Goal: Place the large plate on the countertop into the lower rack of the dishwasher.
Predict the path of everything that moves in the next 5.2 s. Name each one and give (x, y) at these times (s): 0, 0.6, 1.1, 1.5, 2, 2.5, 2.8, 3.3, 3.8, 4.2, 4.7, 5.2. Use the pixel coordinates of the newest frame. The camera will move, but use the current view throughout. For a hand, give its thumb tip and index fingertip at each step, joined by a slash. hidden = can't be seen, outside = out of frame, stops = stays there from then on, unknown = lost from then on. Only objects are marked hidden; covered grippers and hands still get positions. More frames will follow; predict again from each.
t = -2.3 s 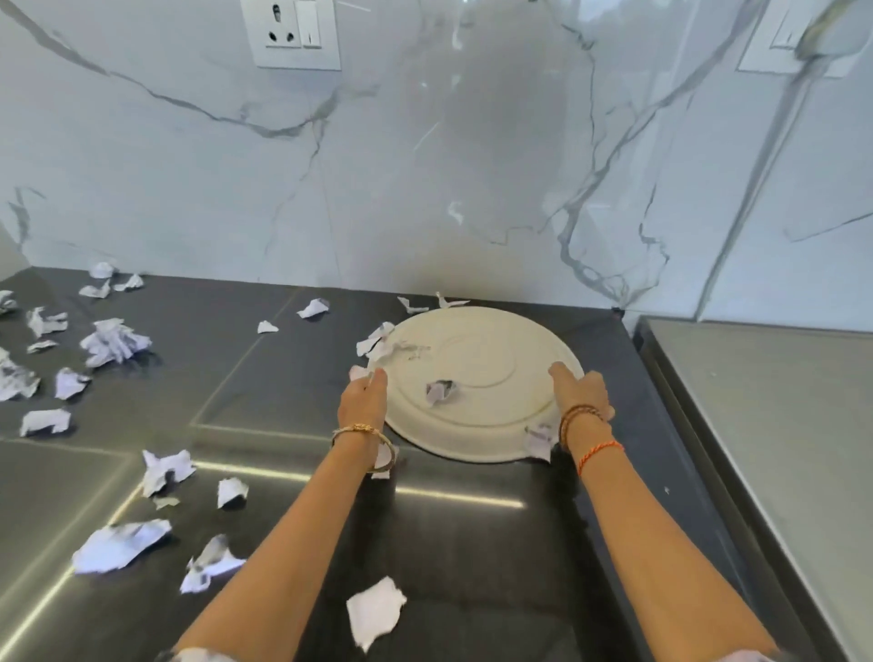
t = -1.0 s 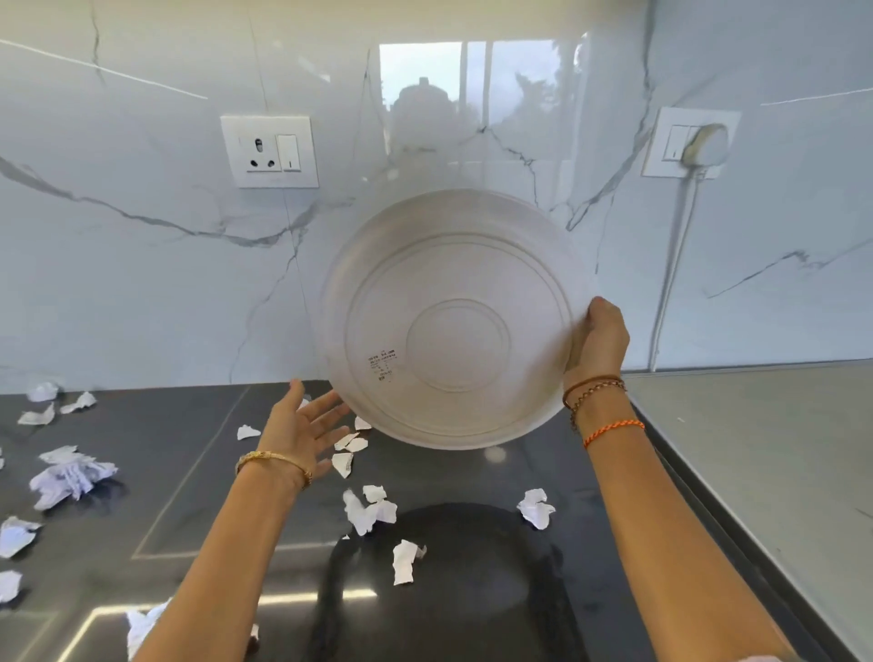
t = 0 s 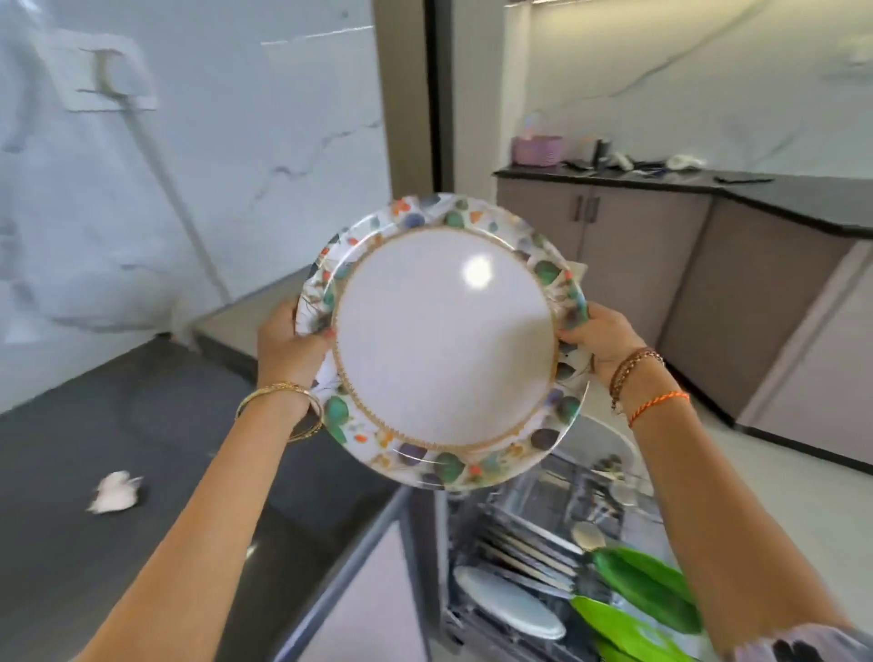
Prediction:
large plate with multicolored floral rim: (445, 338) (698, 391) (655, 426) (723, 427) (686, 450) (672, 452) (676, 447) (661, 457) (653, 455) (660, 463) stops
white plate with green leaf pattern: hidden hidden (581, 371) (608, 402) (597, 425) (594, 428) stops
left hand: (336, 332)/(335, 309) (650, 329)/(655, 326) (621, 377)/(631, 381) (630, 415)/(629, 394) (615, 451)/(613, 422) (610, 453)/(611, 421) (607, 446)/(608, 420) (619, 453)/(614, 425) (620, 457)/(616, 424) (614, 453)/(615, 421) (620, 457)/(625, 425) (616, 460)/(620, 432)
right hand: (558, 343)/(554, 327) (831, 383)/(818, 365) (726, 417)/(699, 396) (790, 417)/(774, 414) (755, 458)/(734, 438) (735, 456)/(714, 438) (746, 445)/(726, 433) (720, 456)/(701, 445) (722, 455)/(691, 427) (725, 476)/(707, 449) (726, 477)/(721, 449) (719, 449)/(707, 446)

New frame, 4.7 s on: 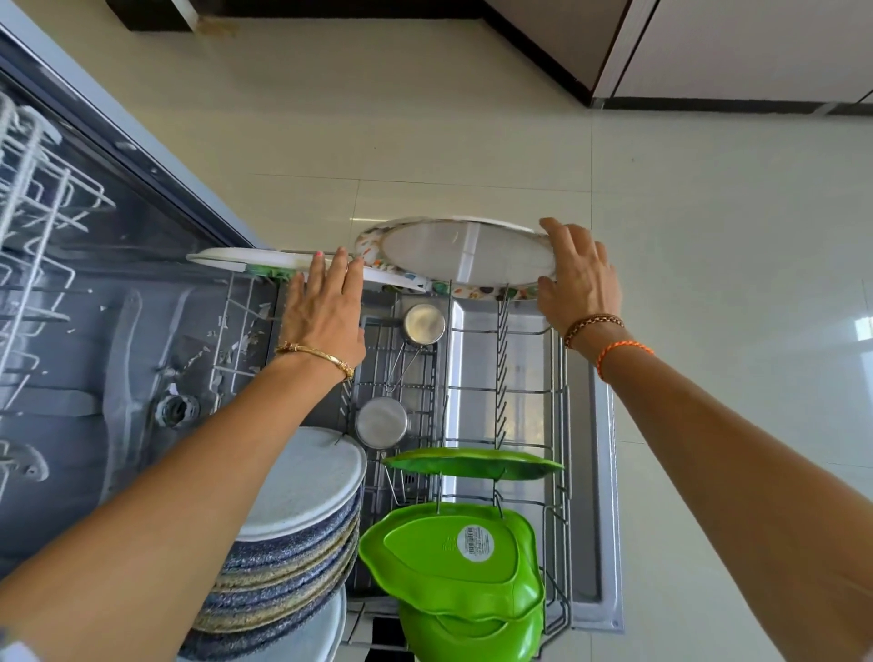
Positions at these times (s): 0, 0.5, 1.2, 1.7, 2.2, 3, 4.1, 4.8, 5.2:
left hand: (359, 320)/(353, 244) (351, 331)/(347, 263) (286, 322)/(281, 218) (311, 318)/(292, 221) (378, 325)/(359, 351) outside outside/(743, 658) (558, 470)/(563, 451) (546, 492)/(544, 462)
right hand: (553, 278)/(545, 219) (538, 232)/(517, 225) (567, 246)/(551, 239) (559, 258)/(545, 208) (558, 349)/(522, 309) outside (845, 469)/(753, 392) (565, 405)/(572, 417) (552, 392)/(546, 418)

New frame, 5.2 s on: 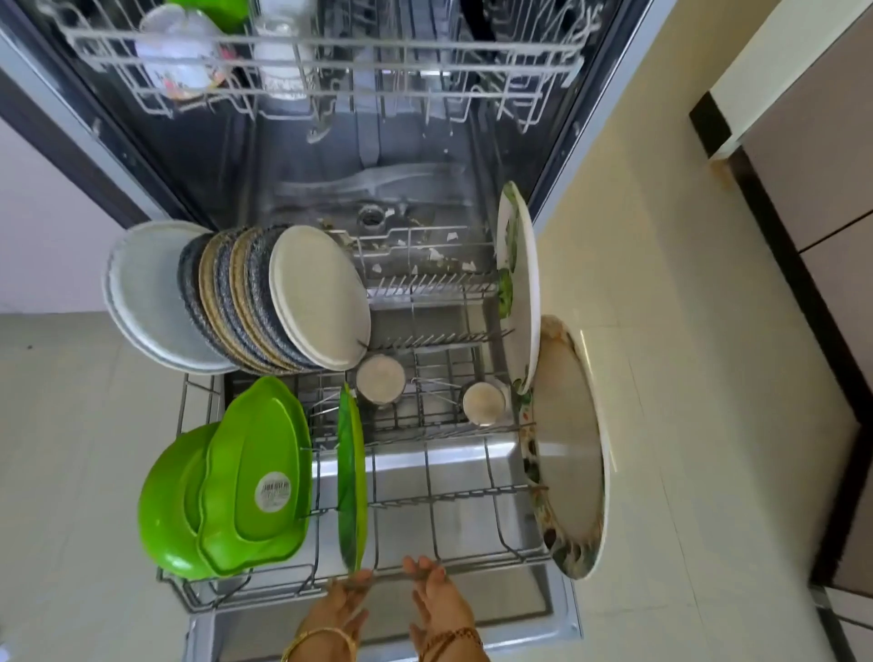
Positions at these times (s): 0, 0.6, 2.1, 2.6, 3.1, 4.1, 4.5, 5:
large plate with multicolored floral rim: (565, 448) (565, 448) (565, 448) (565, 448) (521, 217) (564, 344) (583, 353) (558, 324)
lower dishwasher wire rack: (375, 403) (375, 403) (374, 236) (375, 231) (377, 236) (381, 329) (381, 321) (381, 321)
left hand: (327, 574)/(359, 569) (341, 461)/(370, 465) (339, 323)/(350, 319) (340, 311)/(352, 308) (346, 307)/(362, 314) (372, 439)/(379, 449) (439, 393)/(439, 401) (504, 295)/(517, 311)
right hand: (435, 567)/(406, 565) (424, 475)/(418, 477) (405, 323)/(392, 332) (406, 301)/(389, 318) (510, 251)/(554, 219) (618, 368)/(629, 321) (656, 396)/(661, 356) (605, 374)/(604, 332)

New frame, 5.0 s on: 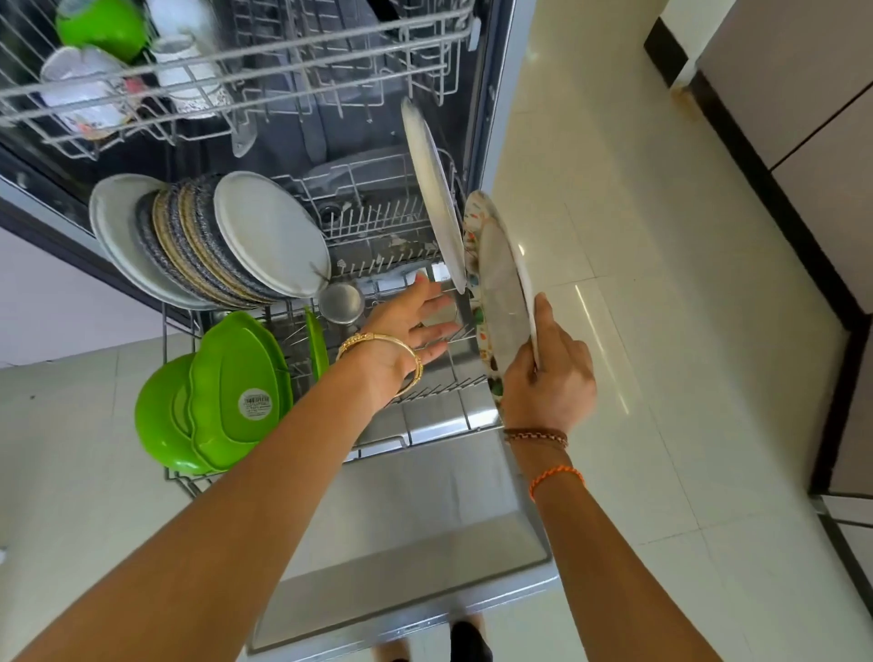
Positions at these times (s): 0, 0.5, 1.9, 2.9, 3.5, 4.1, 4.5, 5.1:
large plate with multicolored floral rim: (499, 293) (487, 290) (414, 335) (373, 205) (374, 191) (381, 194) (378, 193) (403, 186)
left hand: (428, 277)/(450, 288) (425, 271)/(432, 281) (383, 280)/(375, 254) (361, 174)/(342, 129) (366, 169)/(355, 139) (334, 174)/(329, 140) (360, 167)/(355, 143) (390, 161)/(388, 163)
right hand: (530, 336)/(529, 296) (490, 355)/(512, 302) (438, 438)/(441, 373) (405, 312)/(396, 217) (410, 273)/(391, 184) (376, 245)/(347, 189) (410, 261)/(374, 189) (440, 222)/(430, 168)

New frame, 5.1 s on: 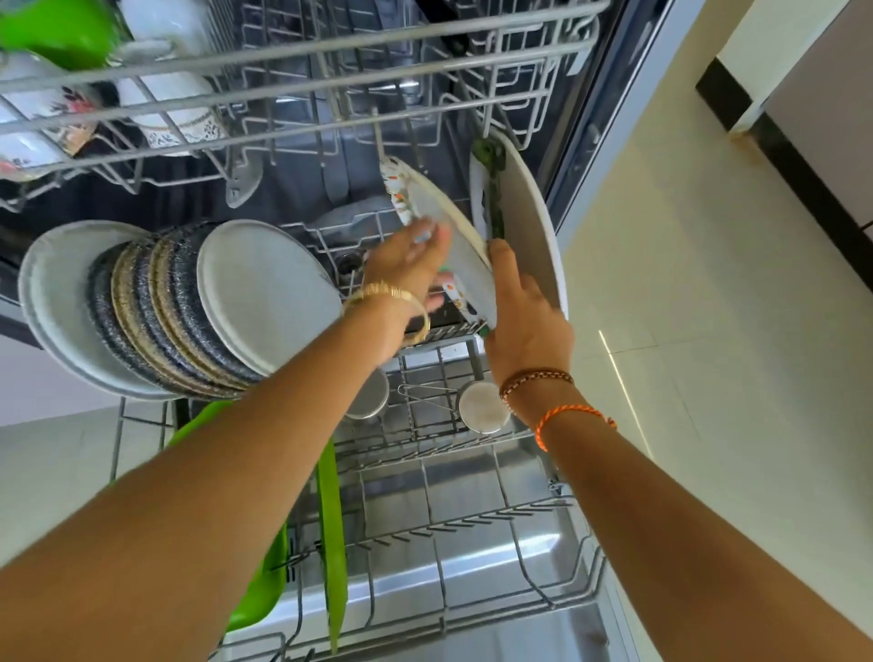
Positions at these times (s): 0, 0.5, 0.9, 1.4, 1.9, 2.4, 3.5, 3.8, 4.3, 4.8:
large plate with multicolored floral rim: (450, 248) (472, 300) (525, 409) (616, 504) (572, 409) (548, 374) (538, 369) (573, 387) (610, 405) (513, 329)
lower dishwasher wire rack: (362, 416) (359, 420) (365, 470) (370, 534) stops
left hand: (445, 224)/(437, 224) (435, 598)/(395, 592) outside (528, 647)/outside (527, 373)/(545, 325) (531, 327)/(552, 292) (540, 341)/(541, 325) (597, 321)/(577, 301) (638, 308)/(596, 320) (489, 594)/(470, 566)
right hand: (507, 307)/(498, 233) (524, 357)/(525, 266) (593, 438)/(592, 342) (652, 566)/(640, 444) (510, 526)/(550, 429) (537, 467)/(553, 372) (534, 460)/(553, 363) (570, 461)/(601, 398) (596, 535)/(596, 452) (597, 642)/(583, 611)

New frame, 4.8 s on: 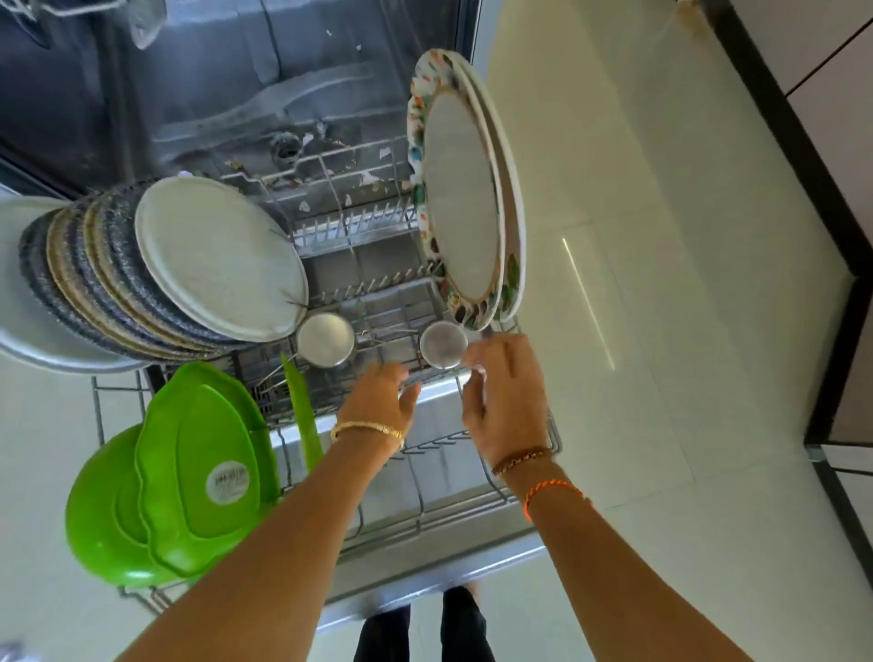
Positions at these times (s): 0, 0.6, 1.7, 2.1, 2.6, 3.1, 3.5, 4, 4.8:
large plate with multicolored floral rim: (457, 191) (457, 191) (457, 191) (457, 191) (457, 191) (457, 191) (427, 127) (401, 96) (410, 113)
lower dishwasher wire rack: (325, 362) (330, 362) (305, 286) (298, 272) (308, 293) (311, 312) (305, 306) stops
left hand: (415, 380)/(404, 370) (400, 552)/(398, 522) (331, 420)/(317, 431) (324, 396)/(302, 408) (340, 444)/(330, 443) (340, 460)/(337, 461) (349, 238)/(347, 245) (421, 63)/(421, 88) (423, 70)/(411, 83)
right hand: (477, 369)/(467, 350) (443, 614)/(429, 563) (363, 416)/(339, 405) (348, 400)/(331, 387) (362, 435)/(352, 428) (382, 314)/(369, 283) (442, 149)/(473, 92) (412, 142)/(417, 100) (402, 205)/(429, 120)

